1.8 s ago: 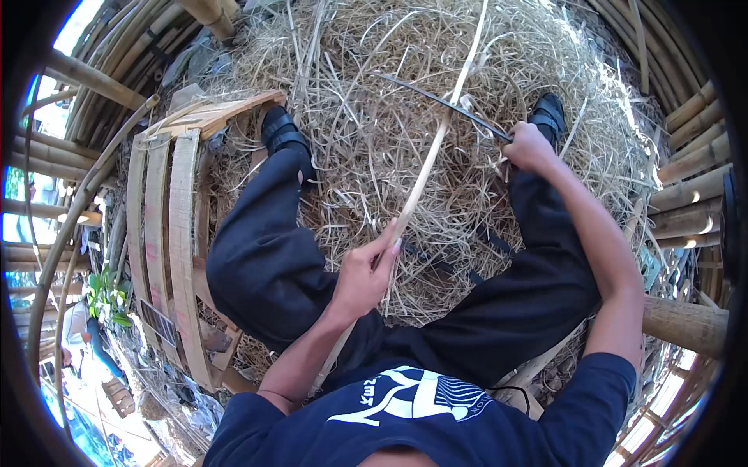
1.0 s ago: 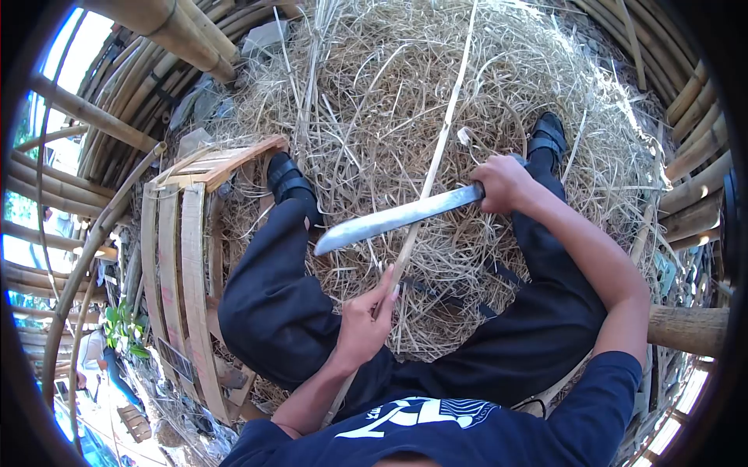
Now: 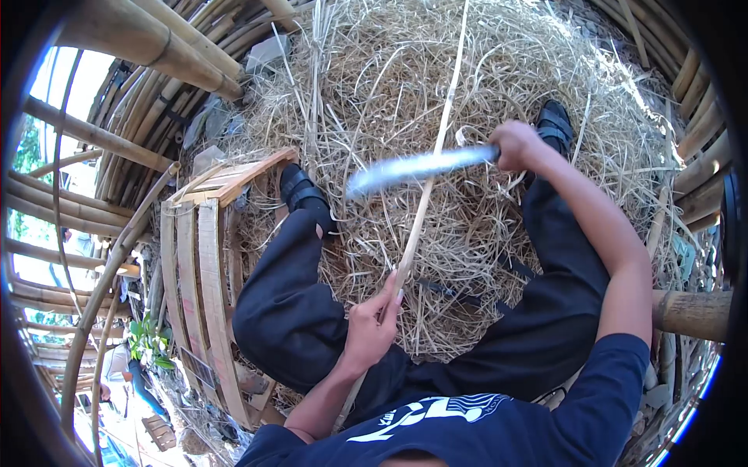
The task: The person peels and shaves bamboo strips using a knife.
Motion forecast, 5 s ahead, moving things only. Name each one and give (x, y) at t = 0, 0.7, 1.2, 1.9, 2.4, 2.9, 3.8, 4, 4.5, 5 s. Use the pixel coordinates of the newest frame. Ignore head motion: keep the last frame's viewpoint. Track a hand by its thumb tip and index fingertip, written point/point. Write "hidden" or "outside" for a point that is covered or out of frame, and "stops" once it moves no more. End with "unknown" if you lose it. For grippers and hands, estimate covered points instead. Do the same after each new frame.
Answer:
long steel knife: (437, 163) (454, 120) (406, 227) (421, 181) (427, 148) (425, 154) (441, 121) (431, 182) (445, 112) (448, 95)
left hand: (397, 300)/(394, 273) (409, 289)/(415, 290) (406, 268)/(404, 279) (407, 269)/(406, 279) (404, 270)/(402, 282) (401, 271)/(399, 284) (408, 279)/(404, 291) (406, 285)/(400, 298) (396, 290)/(392, 300) (395, 293)/(393, 305)
right hand: (503, 156)/(500, 150) (519, 153)/(520, 144) (477, 223)/(477, 216) (494, 193)/(493, 189) (493, 184)/(492, 181) (488, 188)/(487, 185) (505, 153)/(505, 151) (503, 171)/(496, 165) (504, 136)/(505, 134) (513, 125)/(513, 123)

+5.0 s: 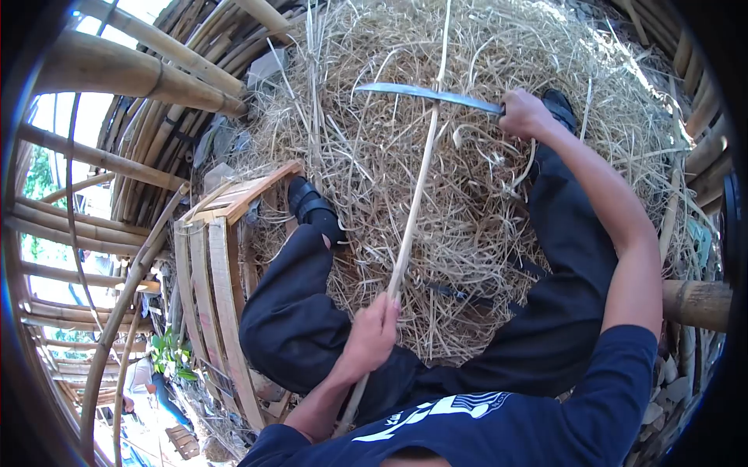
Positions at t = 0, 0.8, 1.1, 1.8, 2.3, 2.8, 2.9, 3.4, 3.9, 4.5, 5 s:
long steel knife: (441, 96) (451, 97) (433, 162) (414, 179) (453, 85) (464, 71) (458, 83) (456, 76) (458, 88) (451, 114) (585, 114)
long pale bamboo strip: (415, 208) (407, 214) (407, 208) (402, 213) (413, 204) (414, 206) (412, 201) (410, 221) (405, 226) (413, 226) (438, 230)
left hand: (396, 301)/(395, 313) (385, 308)/(386, 320) (387, 307)/(389, 320) (388, 311)/(378, 277) (397, 311)/(392, 279) (388, 328)/(383, 294) (388, 329)/(384, 294) (377, 382)/(372, 351) (366, 398)/(362, 374) (366, 402)/(363, 382) (376, 399)/(376, 377)
right hand: (510, 120)/(511, 118) (510, 118)/(513, 117) (502, 157)/(499, 156) (480, 169)/(480, 165) (512, 113)/(515, 112) (523, 96)/(526, 95) (517, 115)/(516, 110) (514, 94)/(515, 94) (513, 101)/(513, 100) (510, 116)/(508, 109) (572, 81)/(575, 92)

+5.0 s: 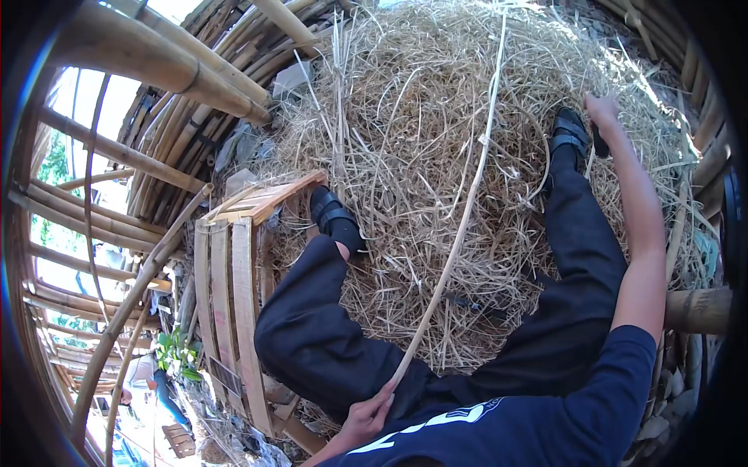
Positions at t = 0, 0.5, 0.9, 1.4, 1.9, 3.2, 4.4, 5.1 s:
long steel knife: (596, 131) (448, 126) (433, 173) (451, 198) (450, 196) (457, 205) (469, 212) (473, 217)
long pale bamboo strip: (458, 239) (454, 286) (435, 325) (435, 325) (435, 325) (435, 325) (435, 325) (438, 312)
left hand: (390, 402)/(392, 381) (399, 409)/(395, 393) (286, 396)/(286, 397) (218, 354)/(201, 366) (220, 360)/(198, 370) (223, 357)/(189, 365) (214, 352)/(196, 352) (420, 378)/(414, 347)
right hand: (584, 99)/(587, 110) (521, 164)/(525, 146) (508, 198)/(508, 174) (523, 203)/(521, 185) (524, 202)/(522, 186) (528, 205)/(524, 187) (532, 208)/(534, 195) (540, 212)/(541, 200)

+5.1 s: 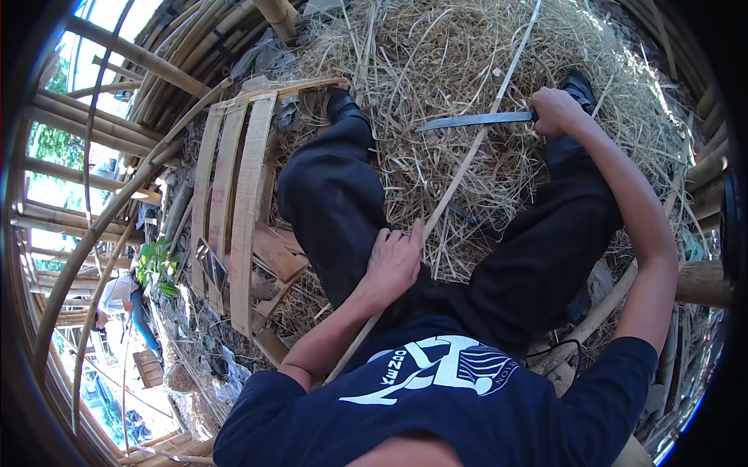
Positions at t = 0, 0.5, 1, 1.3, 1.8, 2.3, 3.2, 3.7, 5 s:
long steel knife: (489, 118) (476, 83) (478, 92) (460, 72) (445, 81) (449, 132) (436, 161) (436, 150) (453, 92)
long pale bamboo strip: (449, 194) (456, 179) (459, 186) (444, 166) (440, 139) (445, 155) (448, 142) (444, 134) (456, 125)
left hand: (424, 260)/(423, 223) (432, 248)/(437, 227) (422, 268)/(426, 277) (424, 230)/(427, 242) (436, 159)/(449, 155) (440, 178)/(452, 183) (444, 172)/(455, 176) (437, 174)/(442, 180) (446, 179)/(453, 172)
right hand: (547, 124)/(548, 116) (543, 108)/(547, 101) (543, 108)/(544, 100) (536, 103)/(536, 96) (520, 106)/(521, 99) (518, 151)/(521, 143) (506, 166)/(503, 161) (500, 151)/(493, 146) (507, 94)/(511, 91)

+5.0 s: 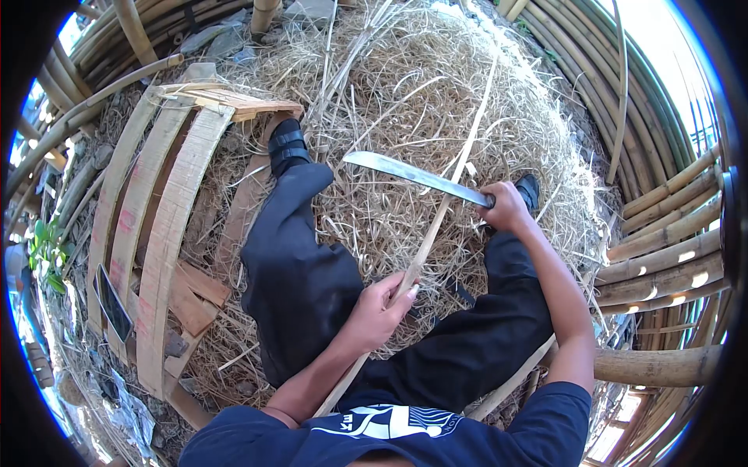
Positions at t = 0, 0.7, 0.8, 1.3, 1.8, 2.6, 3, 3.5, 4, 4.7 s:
long steel knife: (425, 179) (473, 145) (461, 155) (454, 169) (479, 147) (484, 140) (490, 136) (471, 153) (466, 160) (497, 146)
long pale bamboo strip: (432, 231) (442, 222) (445, 224) (449, 220) (445, 225) (448, 223) (451, 224) (450, 227) (448, 230) (455, 229)
left hand: (413, 290)/(418, 279) (420, 290)/(426, 281) (422, 292)/(429, 284) stops
right hand: (481, 202)/(483, 197) (494, 202)/(499, 198) (491, 205)/(494, 201) (492, 212)/(496, 206) (499, 202)/(504, 197) (503, 198)/(504, 197) (508, 192)/(510, 192) (504, 196)/(507, 194) (504, 201)/(506, 194) (505, 199)/(510, 204)

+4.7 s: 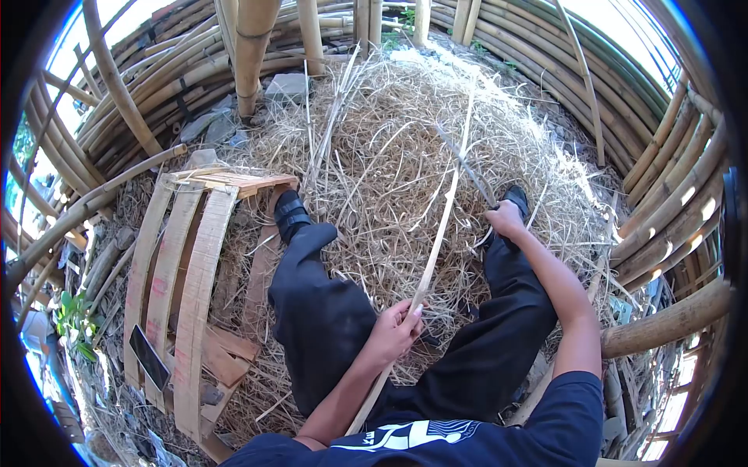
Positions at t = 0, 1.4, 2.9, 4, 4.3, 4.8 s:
long steel knife: (467, 169) (450, 201) (400, 215) (404, 224) stops
long pale bamboo strip: (435, 250) (429, 294) (423, 213) (419, 228) (420, 228) (429, 225)
left hand: (420, 308)/(429, 306) (396, 410)/(397, 390) (406, 260)/(412, 253) (362, 247)/(376, 278) (379, 256)/(379, 280) (405, 291)/(405, 275)
right hand: (487, 213)/(495, 217) (487, 234)/(496, 227) (465, 249)/(460, 236) (464, 251)/(464, 240) stops

